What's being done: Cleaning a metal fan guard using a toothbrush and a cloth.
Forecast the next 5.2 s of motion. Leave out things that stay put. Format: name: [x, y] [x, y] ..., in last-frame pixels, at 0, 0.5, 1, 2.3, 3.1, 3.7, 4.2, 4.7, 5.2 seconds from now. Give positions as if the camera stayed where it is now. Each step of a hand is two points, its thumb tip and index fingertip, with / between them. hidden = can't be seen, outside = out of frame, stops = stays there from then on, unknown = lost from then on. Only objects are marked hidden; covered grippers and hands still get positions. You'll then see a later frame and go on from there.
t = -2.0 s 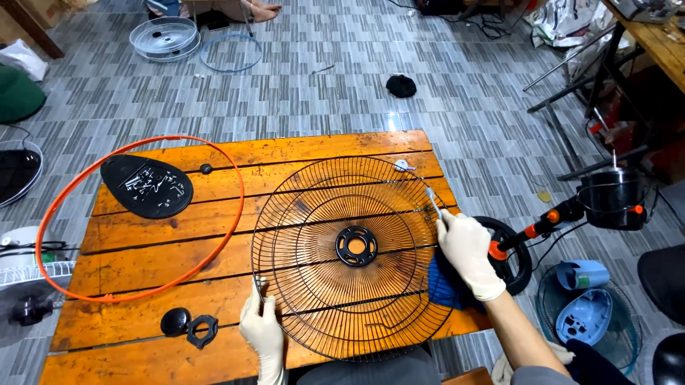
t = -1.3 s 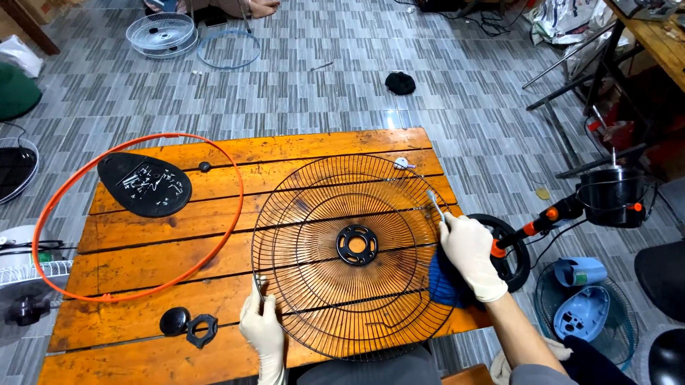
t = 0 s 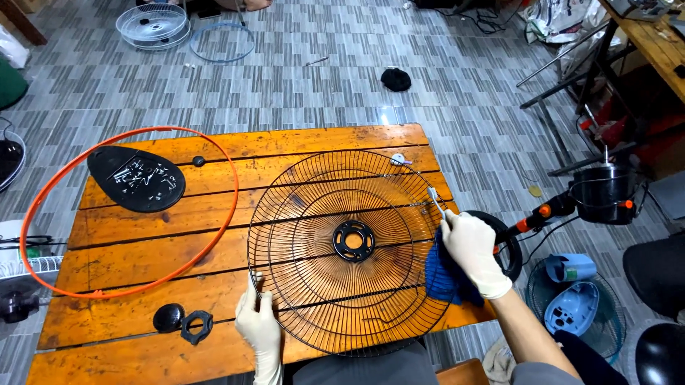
light blue toothbrush: [440, 209] [440, 212] [435, 219] [432, 220] [446, 214] [452, 207] [449, 220] [440, 220] [460, 207]
right hand: [442, 221]/[449, 222] [443, 226]/[450, 225] [437, 229]/[442, 224] [433, 231]/[439, 230] [447, 223]/[456, 222] [456, 218]/[464, 218] [449, 226]/[459, 240] [443, 227]/[451, 237] [464, 215]/[469, 223]

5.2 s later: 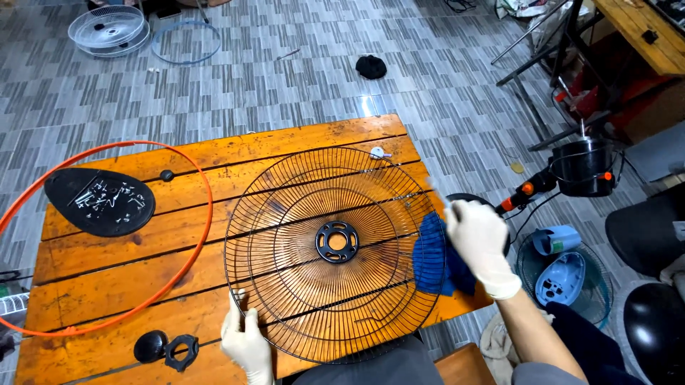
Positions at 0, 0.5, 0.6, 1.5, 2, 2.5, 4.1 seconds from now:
light blue toothbrush: [443, 199] [425, 215] [427, 214] [436, 203] [424, 221] [446, 214] [423, 243]
right hand: [448, 206]/[453, 214] [428, 222]/[439, 229] [430, 222]/[442, 228] [440, 215]/[452, 219] [426, 227]/[438, 233] [450, 225]/[461, 224] [424, 250]/[434, 259]

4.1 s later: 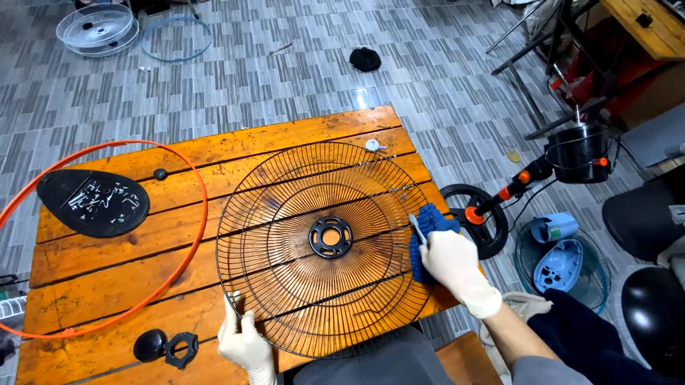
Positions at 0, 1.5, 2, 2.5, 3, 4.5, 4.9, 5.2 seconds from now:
light blue toothbrush: [421, 234] [418, 223] [432, 223] [430, 219] [432, 217] [442, 228] [435, 239] [435, 237]
right hand: [421, 242]/[432, 250] [419, 225]/[429, 225] [430, 233]/[440, 234] [444, 221]/[450, 225] [448, 212]/[452, 215] [451, 226]/[462, 221] [442, 232]/[453, 234] [447, 231]/[454, 233]

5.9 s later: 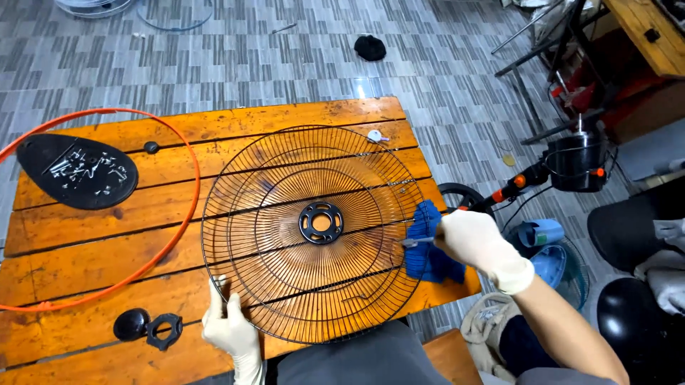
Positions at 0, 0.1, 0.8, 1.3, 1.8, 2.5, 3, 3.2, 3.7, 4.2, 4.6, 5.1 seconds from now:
light blue toothbrush: [425, 240] [441, 242] [439, 245] [429, 259] [421, 263] [379, 305] [406, 279] [360, 296] [373, 311] [370, 319] [344, 332] [428, 203]
right hand: [440, 239]/[447, 242] [449, 242]/[453, 242] [449, 252]/[457, 253] [438, 258]/[453, 263] [440, 263]/[445, 274] [392, 304]/[396, 295] [416, 280]/[413, 272] [366, 296]/[367, 289] [381, 312]/[386, 310] [385, 325]/[382, 313] [362, 337]/[361, 325] [443, 209]/[450, 220]

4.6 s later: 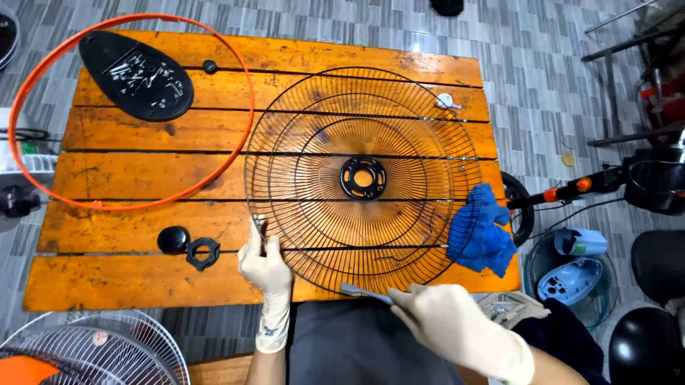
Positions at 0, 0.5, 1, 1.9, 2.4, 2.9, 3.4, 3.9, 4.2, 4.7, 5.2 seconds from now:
black wire fan guard: [363, 179] [363, 177] [365, 178] [372, 180] [437, 120] [362, 131] [366, 178] [369, 175] [371, 176] [361, 170] [360, 170]
light blue toothbrush: [379, 297] [498, 187] [487, 209] [483, 177] [520, 172] [550, 178] [503, 169] [496, 169] [495, 171] [485, 174] [477, 175]
left hand: [270, 238]/[249, 221] [269, 237]/[251, 219] [271, 236]/[253, 219] [375, 287]/[363, 271] [357, 264]/[345, 246] [185, 236]/[220, 242] [248, 235]/[267, 246] [257, 231]/[273, 241] [258, 231]/[274, 234] [265, 225]/[251, 220] [272, 218]/[239, 218]
right hand: [397, 307]/[396, 295] [514, 197]/[518, 211] [500, 214]/[505, 213] [480, 191]/[478, 181] [507, 181]/[486, 192] [551, 178]/[527, 188] [469, 181]/[494, 200] [463, 181]/[488, 200] [462, 183]/[488, 203] [460, 183]/[466, 183] [455, 183]/[468, 204]

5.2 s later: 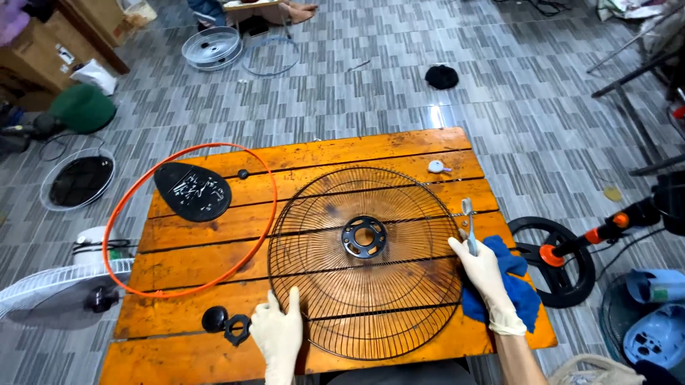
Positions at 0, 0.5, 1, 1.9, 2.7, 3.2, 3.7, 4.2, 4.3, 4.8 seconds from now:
light blue toothbrush: [470, 228] [467, 234] [472, 230] [363, 263] [342, 235] [333, 230] [330, 245] [327, 247] [334, 267] [329, 257]
left hand: [294, 290]/[268, 293] [295, 288]/[268, 293] [298, 286]/[270, 291] [349, 314]/[312, 290] stops
right hand: [452, 238]/[469, 256] [451, 243]/[465, 259] [458, 243]/[458, 240] [382, 277]/[373, 258] [352, 253]/[350, 238] [339, 250]/[341, 239] [336, 264]/[337, 251] [335, 270]/[336, 261] [342, 285]/[344, 271] [338, 277]/[337, 260]

